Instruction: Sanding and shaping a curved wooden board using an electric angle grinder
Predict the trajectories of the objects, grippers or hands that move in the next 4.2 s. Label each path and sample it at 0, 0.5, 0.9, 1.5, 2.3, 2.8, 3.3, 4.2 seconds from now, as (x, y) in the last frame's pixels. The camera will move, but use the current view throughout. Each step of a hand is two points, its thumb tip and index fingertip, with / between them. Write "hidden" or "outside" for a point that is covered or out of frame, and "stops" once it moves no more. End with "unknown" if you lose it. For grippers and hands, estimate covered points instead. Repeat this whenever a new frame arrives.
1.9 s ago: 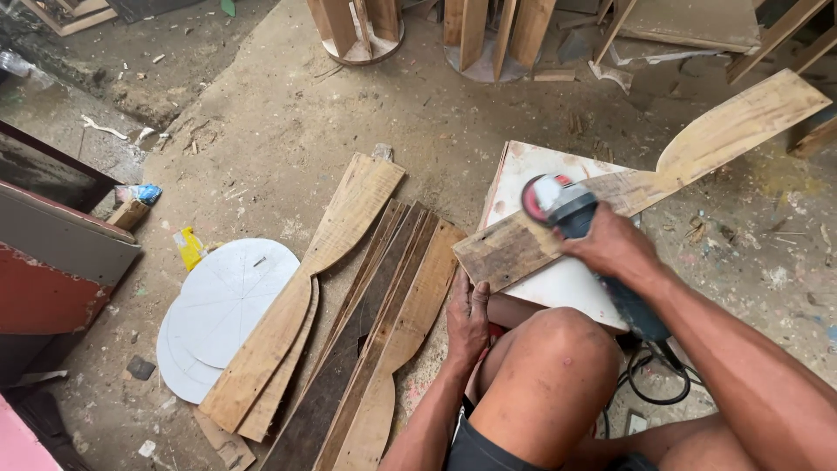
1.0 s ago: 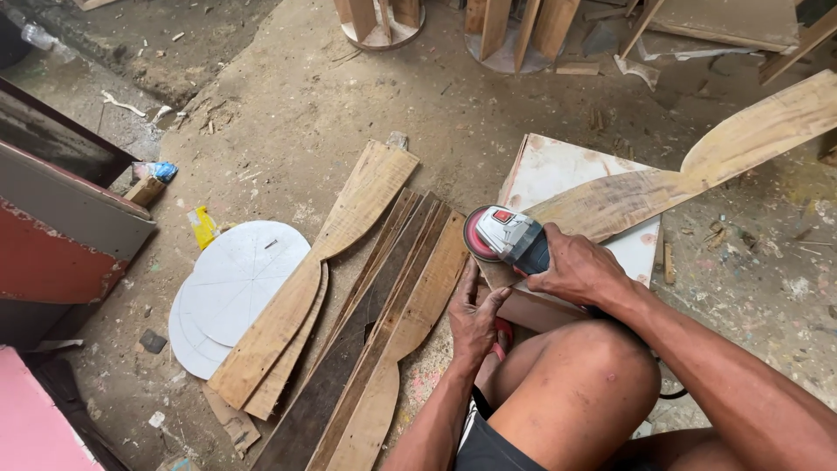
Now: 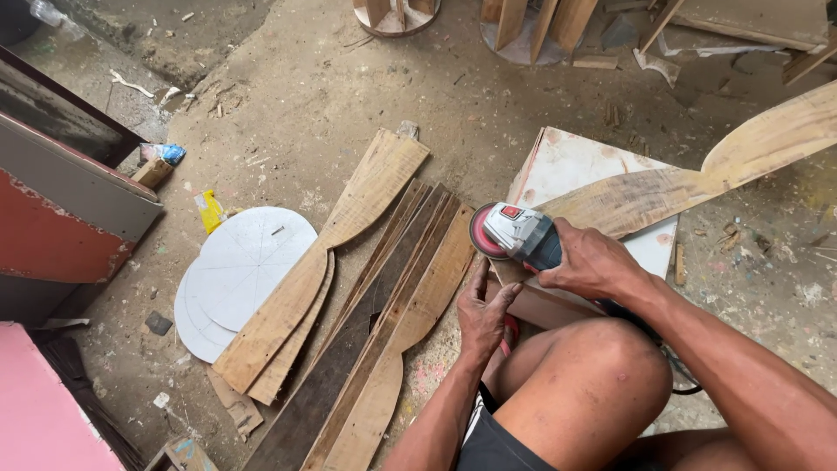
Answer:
angle grinder: (547, 249) (536, 240) (530, 236) (608, 229) (572, 255) (576, 255) (553, 268) (589, 263)
left hand: (523, 286)/(489, 256) (524, 287)/(492, 257) (524, 287)/(491, 257) (524, 287)/(491, 255) (476, 221)/(477, 222) stops
right hand: (531, 279)/(555, 239) (527, 266)/(550, 232) (513, 261)/(542, 230) (591, 253)/(622, 229) (557, 285)/(579, 252) (556, 280)/(589, 250) (534, 304)/(562, 260) (566, 291)/(599, 259)

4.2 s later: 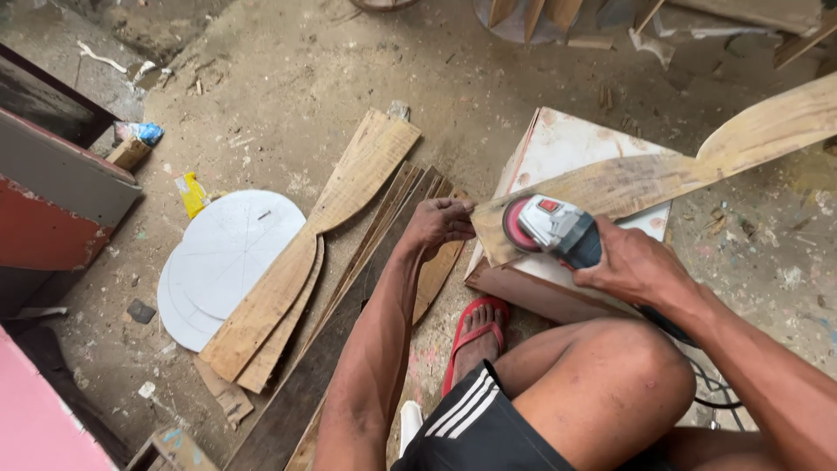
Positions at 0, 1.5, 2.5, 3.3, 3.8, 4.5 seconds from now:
angle grinder: (585, 246) (629, 239) (603, 242) (585, 230) (558, 239) (595, 229)
right hand: (560, 274)/(594, 242) (613, 268)/(638, 228) (596, 270)/(614, 232) (569, 256)/(601, 226) (545, 265)/(574, 229) (582, 255)/(610, 226)

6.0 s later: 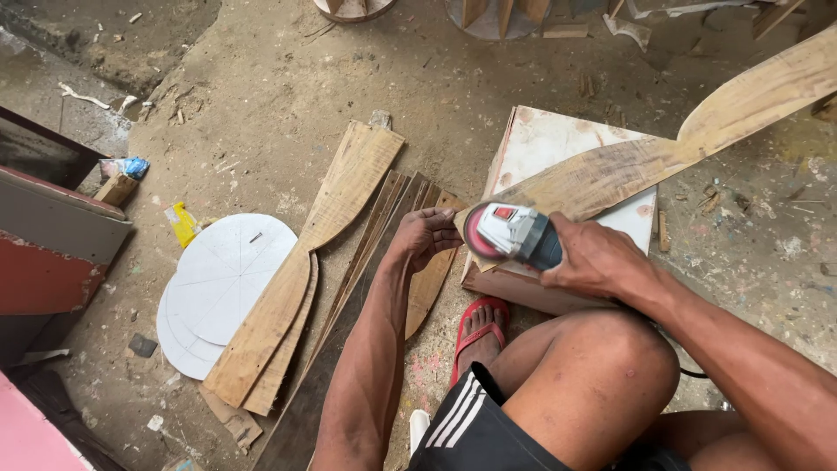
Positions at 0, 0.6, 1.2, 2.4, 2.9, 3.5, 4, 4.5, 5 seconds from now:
angle grinder: (547, 249) (616, 219) (637, 220) outside outside (680, 231) (547, 233) (561, 227) (538, 234)
curved wooden board: (660, 157) (670, 156) (667, 153) (664, 167) (661, 177) (674, 119) (633, 118) (634, 126) (649, 122)
left hand: (451, 211)/(456, 214) (451, 208)/(456, 210) (444, 208)/(448, 212) (506, 238)/(479, 202) (500, 310)/(499, 225) (484, 233)/(487, 225) (473, 236)/(478, 236) (489, 239)/(481, 252) (485, 239)/(481, 250)
right hand: (530, 279)/(553, 234) (604, 246)/(633, 219) (614, 247)/(656, 218) outside outside (647, 256)/(656, 218) (549, 270)/(566, 222) (546, 266)/(578, 229) (518, 273)/(558, 234)

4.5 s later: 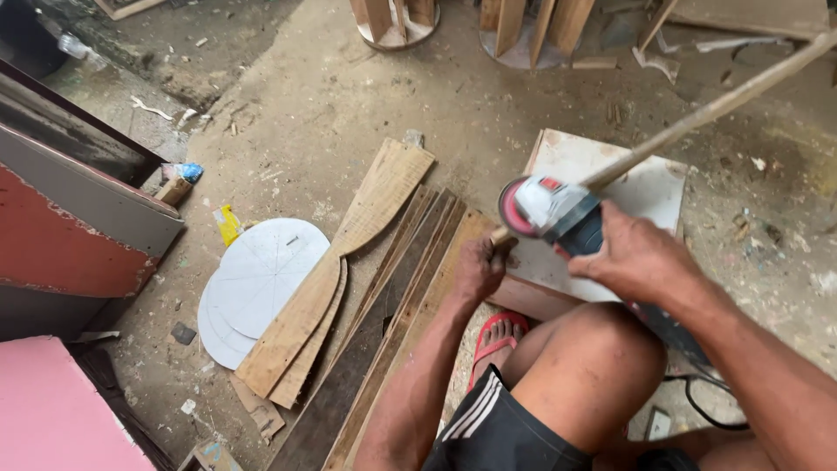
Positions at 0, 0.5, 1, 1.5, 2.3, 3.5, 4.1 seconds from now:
angle grinder: (585, 233) (562, 239) (691, 189) (622, 201) (712, 166) (706, 174) (733, 218)
curved wooden board: (657, 143) (672, 140) (701, 119) (670, 137) (717, 111) (605, 177) (583, 167)
left hand: (516, 244)/(508, 256) (512, 245)/(507, 256) (507, 249)/(515, 231) (517, 243)/(516, 245) (519, 245)/(512, 252) (435, 316)/(440, 304) (439, 228)/(447, 256)
right hand: (570, 267)/(601, 236) (543, 273)/(582, 241) (666, 224)/(687, 203) (607, 235)/(635, 207) (684, 205)/(710, 196) (679, 206)/(710, 205) (699, 233)/(714, 222)

